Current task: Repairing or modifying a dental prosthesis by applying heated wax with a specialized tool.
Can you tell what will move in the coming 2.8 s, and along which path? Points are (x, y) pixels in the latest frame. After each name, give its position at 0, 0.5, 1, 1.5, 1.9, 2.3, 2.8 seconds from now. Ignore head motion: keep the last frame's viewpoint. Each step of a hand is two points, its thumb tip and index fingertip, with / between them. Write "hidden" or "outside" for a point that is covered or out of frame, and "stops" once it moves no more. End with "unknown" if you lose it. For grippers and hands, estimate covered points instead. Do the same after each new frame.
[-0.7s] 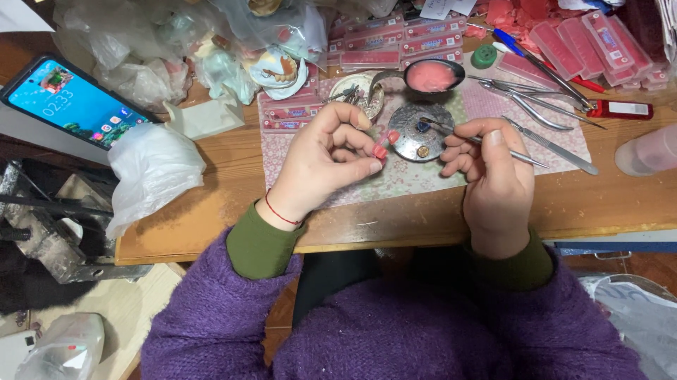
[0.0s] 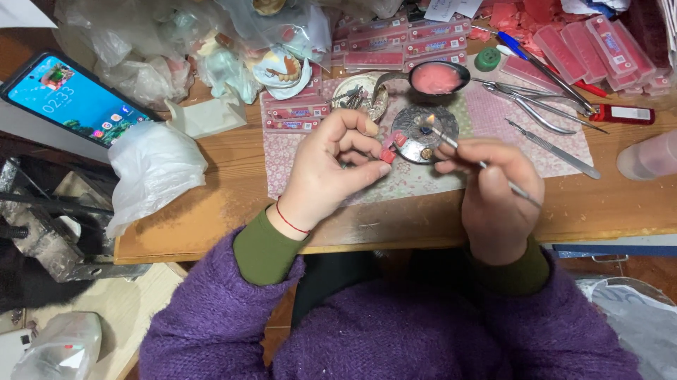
metal wax spatula: (481, 165) (460, 178) (456, 178) (451, 181) (450, 182) (499, 123) (493, 121)
right hand: (496, 165)/(472, 145) (461, 182)/(436, 163) (459, 178)/(439, 158) (449, 185)/(431, 164) (449, 184)/(434, 162) (511, 118)/(494, 111) (495, 112)/(481, 104)

